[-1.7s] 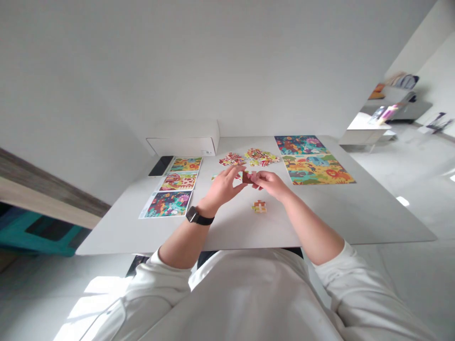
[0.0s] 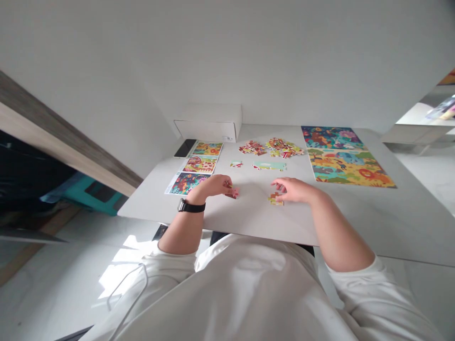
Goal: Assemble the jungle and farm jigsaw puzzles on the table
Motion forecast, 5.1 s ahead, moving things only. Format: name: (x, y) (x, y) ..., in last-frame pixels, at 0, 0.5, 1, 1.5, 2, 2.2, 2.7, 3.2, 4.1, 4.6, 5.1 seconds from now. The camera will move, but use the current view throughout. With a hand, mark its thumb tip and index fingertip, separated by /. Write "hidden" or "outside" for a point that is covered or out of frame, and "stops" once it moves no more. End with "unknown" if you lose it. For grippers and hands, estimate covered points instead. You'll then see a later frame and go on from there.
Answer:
yellow-green edge puzzle piece: hidden hidden hidden hidden (247, 154) (263, 159) (272, 165) (270, 168) (236, 165) (233, 181) (232, 183)
left hand: (239, 194)/(231, 191) (237, 194)/(227, 192) (240, 163)/(237, 159) (250, 154)/(243, 147) (248, 159)/(244, 151) (257, 165)/(255, 153) (265, 174)/(261, 157) (252, 157)/(250, 170) (238, 164)/(234, 161) (232, 183)/(231, 179) (234, 184)/(232, 180)
right hand: (276, 200)/(270, 188) (276, 206)/(268, 195) (277, 205)/(267, 193) (271, 194)/(267, 183) (274, 184)/(271, 178) (272, 176)/(272, 172) (276, 164)/(277, 173) (275, 167)/(276, 175) (267, 179)/(266, 182) (261, 185)/(258, 186) (244, 199)/(237, 192)

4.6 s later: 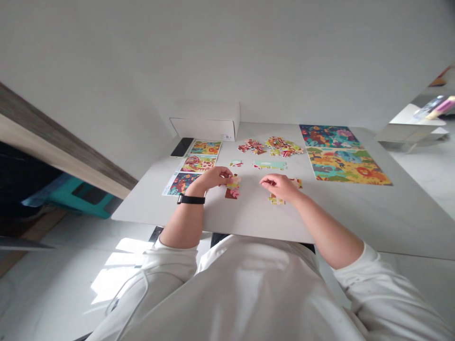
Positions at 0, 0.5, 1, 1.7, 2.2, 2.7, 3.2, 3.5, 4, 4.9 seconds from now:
left hand: (233, 182)/(232, 178) (234, 183)/(232, 179) (233, 183)/(231, 181) (232, 187)/(231, 181) (232, 180)/(230, 180) (229, 149)/(230, 155) (246, 147)/(241, 140) (247, 148)/(241, 139) (245, 151)/(243, 139) (260, 136)/(261, 115)
right hand: (263, 184)/(260, 185) (245, 198)/(237, 192) (241, 202)/(233, 194) (241, 201)/(232, 195) (240, 201)/(232, 195) (268, 174)/(259, 164) (292, 159)/(284, 153) (288, 144)/(281, 137) (280, 147)/(274, 142) (268, 131)/(272, 134)

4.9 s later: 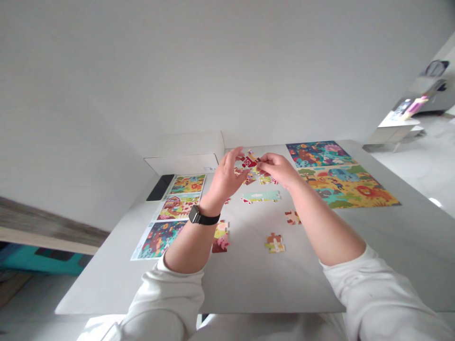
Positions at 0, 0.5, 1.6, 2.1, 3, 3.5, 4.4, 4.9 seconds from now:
red barn puzzle piece: (250, 161) (249, 169) (248, 172) (249, 175) (226, 198) (223, 207) stops
left hand: (246, 170)/(243, 150) (245, 169)/(241, 153) (246, 168)/(240, 172) (242, 175)/(240, 179) (223, 202)/(219, 201) (216, 201)/(215, 201) (218, 203)/(222, 202) (222, 207)/(227, 200)
right hand: (254, 165)/(259, 166) (250, 166)/(255, 169) (246, 176)/(252, 175) (249, 173)/(255, 174) (234, 203)/(226, 195) (230, 213)/(225, 209) stops

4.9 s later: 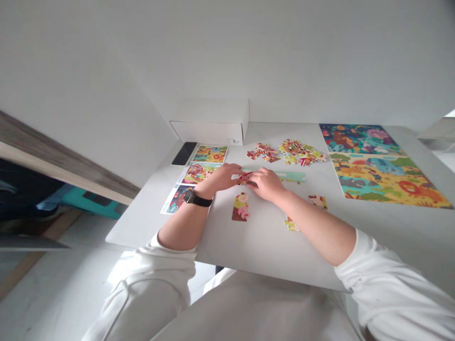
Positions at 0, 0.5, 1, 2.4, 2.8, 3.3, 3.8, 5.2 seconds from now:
left hand: (241, 181)/(246, 175) (244, 183)/(246, 177) (244, 184)/(246, 176) (256, 153)/(257, 146) (259, 149)/(263, 145) (257, 151)/(256, 146) (264, 148)/(268, 137) (279, 194)/(273, 186)
right hand: (248, 186)/(246, 182) (250, 187)/(246, 184) (272, 179)/(265, 168) (308, 153)/(301, 148) (310, 151)/(305, 148) (305, 153)/(300, 152) (303, 153)/(299, 152) (284, 190)/(284, 191)

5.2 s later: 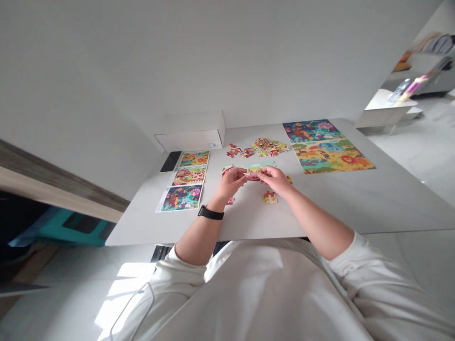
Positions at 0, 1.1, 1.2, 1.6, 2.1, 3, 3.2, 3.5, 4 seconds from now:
pink pig edge puzzle piece: (252, 176) (249, 182) (245, 186) (238, 198) stops
left hand: (251, 176)/(248, 174) (233, 176)/(237, 173) (231, 179)/(233, 176) (232, 188)/(231, 182) (234, 194)/(231, 181) (233, 197)/(233, 180) (233, 197)/(232, 179) (232, 197)/(233, 181) (226, 175)/(224, 179)
right hand: (257, 174)/(259, 176) (254, 186)/(248, 182) (252, 190)/(245, 188) (245, 200)/(238, 197) (245, 203)/(236, 199) (272, 182)/(267, 180) (272, 200)/(266, 194) (270, 201)/(265, 196) (268, 201)/(262, 195)

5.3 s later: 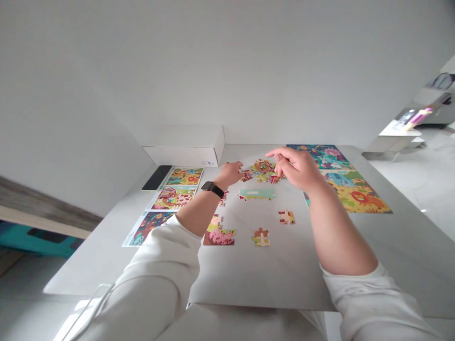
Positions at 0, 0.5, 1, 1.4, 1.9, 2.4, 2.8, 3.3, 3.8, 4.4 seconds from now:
red, orange and blue puzzle piece: hidden (244, 170) (228, 175) (229, 195) (237, 198) (235, 201) (234, 201) (234, 203) (218, 201) (218, 206)
left hand: (242, 175)/(242, 168) (243, 173)/(245, 171) (225, 179)/(220, 180) (225, 199)/(220, 200) (234, 204)/(229, 202) (231, 201)/(228, 203) (230, 201)/(225, 203) (229, 202)/(225, 200) (214, 200)/(214, 197) (213, 207)/(213, 206)
right hand: (276, 155)/(266, 158) (267, 165)/(263, 169) (252, 189)/(247, 187) (240, 206)/(241, 205) (242, 207)/(244, 213) (242, 207)/(243, 213) (246, 204)/(245, 195) (242, 211)/(236, 206) (226, 207)/(222, 203) (225, 213)/(220, 209)

